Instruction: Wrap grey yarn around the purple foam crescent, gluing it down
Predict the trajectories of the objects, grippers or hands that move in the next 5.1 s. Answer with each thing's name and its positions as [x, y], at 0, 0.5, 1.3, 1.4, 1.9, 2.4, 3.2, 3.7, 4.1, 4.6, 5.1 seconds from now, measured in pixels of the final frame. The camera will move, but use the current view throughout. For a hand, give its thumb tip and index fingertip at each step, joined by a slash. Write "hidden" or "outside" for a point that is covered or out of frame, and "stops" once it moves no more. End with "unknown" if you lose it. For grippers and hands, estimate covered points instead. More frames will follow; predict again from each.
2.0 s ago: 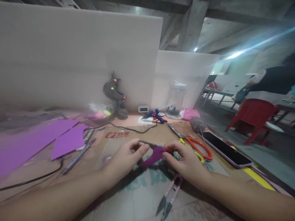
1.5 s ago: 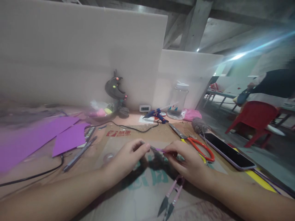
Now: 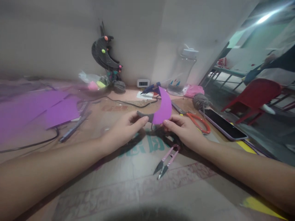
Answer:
purple foam crescent: [163, 112] [155, 116] [152, 129] [152, 129] [148, 134] [148, 134] [148, 132] stops
blue hot glue gun: [153, 89] [153, 89] [153, 89] [153, 89] [153, 89] [154, 89] [183, 108] [187, 124] [184, 126] stops
left hand: [149, 118]/[145, 125] [148, 118]/[144, 126] [149, 117]/[148, 123] [148, 116]/[146, 123] [147, 117]/[143, 124] [147, 116]/[144, 123] [147, 115]/[144, 121] stops
right hand: [163, 121]/[162, 127] [161, 125]/[158, 116] [160, 130]/[160, 135] [161, 127]/[159, 133] [170, 107]/[167, 100] [154, 94]/[155, 92] [175, 115]/[173, 115] [175, 131]/[175, 128] [173, 132]/[176, 130] [172, 132]/[179, 133] [172, 132]/[180, 133]

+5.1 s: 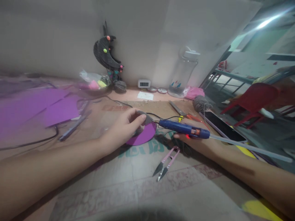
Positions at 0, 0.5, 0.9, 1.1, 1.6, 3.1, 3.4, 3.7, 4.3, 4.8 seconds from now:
purple foam crescent: [147, 133] [147, 133] [148, 134] [148, 134] [149, 135] [150, 135] [149, 135] [148, 137] [149, 138] [149, 140]
blue hot glue gun: [184, 129] [184, 129] [184, 127] [185, 114] [160, 86] [155, 91] stops
grey yarn strand: [184, 140] [184, 140] [184, 140] [184, 140] [184, 140] [160, 123] [160, 124] [160, 130] [158, 125] [159, 126]
left hand: [147, 116]/[144, 121] [147, 116]/[143, 121] [148, 116]/[145, 120] [148, 117]/[144, 122] [149, 118]/[147, 123] [149, 119]/[147, 123] [149, 119]/[147, 123] [148, 119]/[146, 124] [149, 120]/[146, 125] [150, 122]/[145, 128]
right hand: [172, 134]/[180, 135] [172, 133]/[178, 134] [173, 131]/[178, 131] [178, 119]/[178, 117] [159, 91]/[160, 89] [160, 123]/[157, 117] [162, 122]/[158, 116] [158, 129]/[155, 117] [160, 126]/[158, 120] [161, 123]/[160, 126]

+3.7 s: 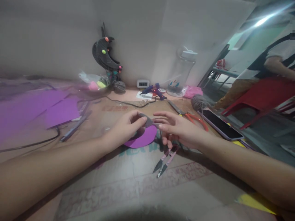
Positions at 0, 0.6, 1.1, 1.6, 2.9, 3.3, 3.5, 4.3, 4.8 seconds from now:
purple foam crescent: [147, 135] [148, 136] [149, 138] [150, 140] [149, 138] [149, 138] [150, 139] [150, 141] [150, 142]
pink thread snips: [166, 160] [166, 160] [166, 160] [166, 160] [155, 160] [167, 135] [170, 133] [162, 132] [162, 132]
left hand: [148, 118]/[145, 123] [148, 119]/[145, 124] [149, 121]/[145, 126] [150, 122]/[147, 128] [149, 120]/[145, 127] [150, 121]/[145, 128] [150, 121]/[146, 128] [151, 124]/[147, 131] [151, 124]/[148, 131]
right hand: [158, 127]/[154, 116] [160, 125]/[157, 119] [160, 122]/[159, 125] [158, 124]/[159, 126] [164, 160]/[160, 159] [170, 139]/[163, 133] [165, 141]/[163, 128] [165, 135]/[160, 126] [164, 135]/[160, 128]

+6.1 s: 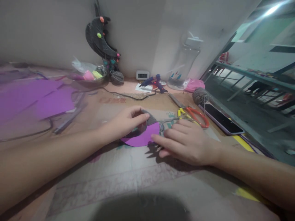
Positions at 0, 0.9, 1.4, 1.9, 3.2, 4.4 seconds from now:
purple foam crescent: [148, 133] [151, 136] [152, 137] [152, 139] [152, 134] [162, 119]
pink thread snips: [158, 147] [163, 152] stops
right hand: [161, 155]/[155, 137] [161, 125]/[158, 117] [161, 123]/[162, 127] [160, 122]/[160, 126] [169, 113]/[164, 118] [165, 129]/[166, 132]

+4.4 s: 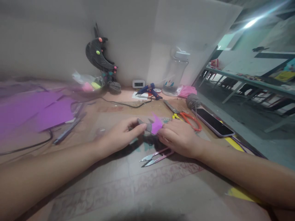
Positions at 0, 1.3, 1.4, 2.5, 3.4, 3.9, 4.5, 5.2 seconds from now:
purple foam crescent: [156, 125] [156, 112] [156, 112] [154, 114] stops
blue hot glue gun: [149, 90] [148, 86] [151, 82] [174, 129] stops
left hand: [147, 125]/[144, 133] [142, 116]/[140, 126] [142, 116]/[139, 127] [142, 116]/[137, 127] stops
right hand: [159, 134]/[161, 137] [147, 91]/[149, 91] [151, 89]/[153, 91] [166, 135]/[170, 133] [165, 135]/[170, 134] [165, 135]/[169, 133] [166, 135]/[171, 135] [165, 134]/[172, 133]

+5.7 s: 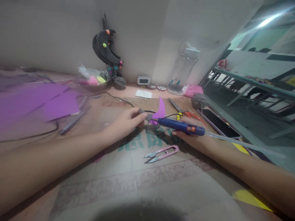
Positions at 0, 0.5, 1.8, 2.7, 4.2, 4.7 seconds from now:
purple foam crescent: [159, 112] [159, 113] [158, 118] [161, 112] [159, 114] [165, 115]
blue hot glue gun: [181, 126] [182, 125] [183, 122] [181, 129] [183, 122] [189, 94]
right hand: [171, 131]/[179, 132] [172, 130]/[178, 130] [174, 126]/[178, 126] [171, 133]/[176, 131] [175, 126]/[177, 125] [184, 96]/[179, 101]

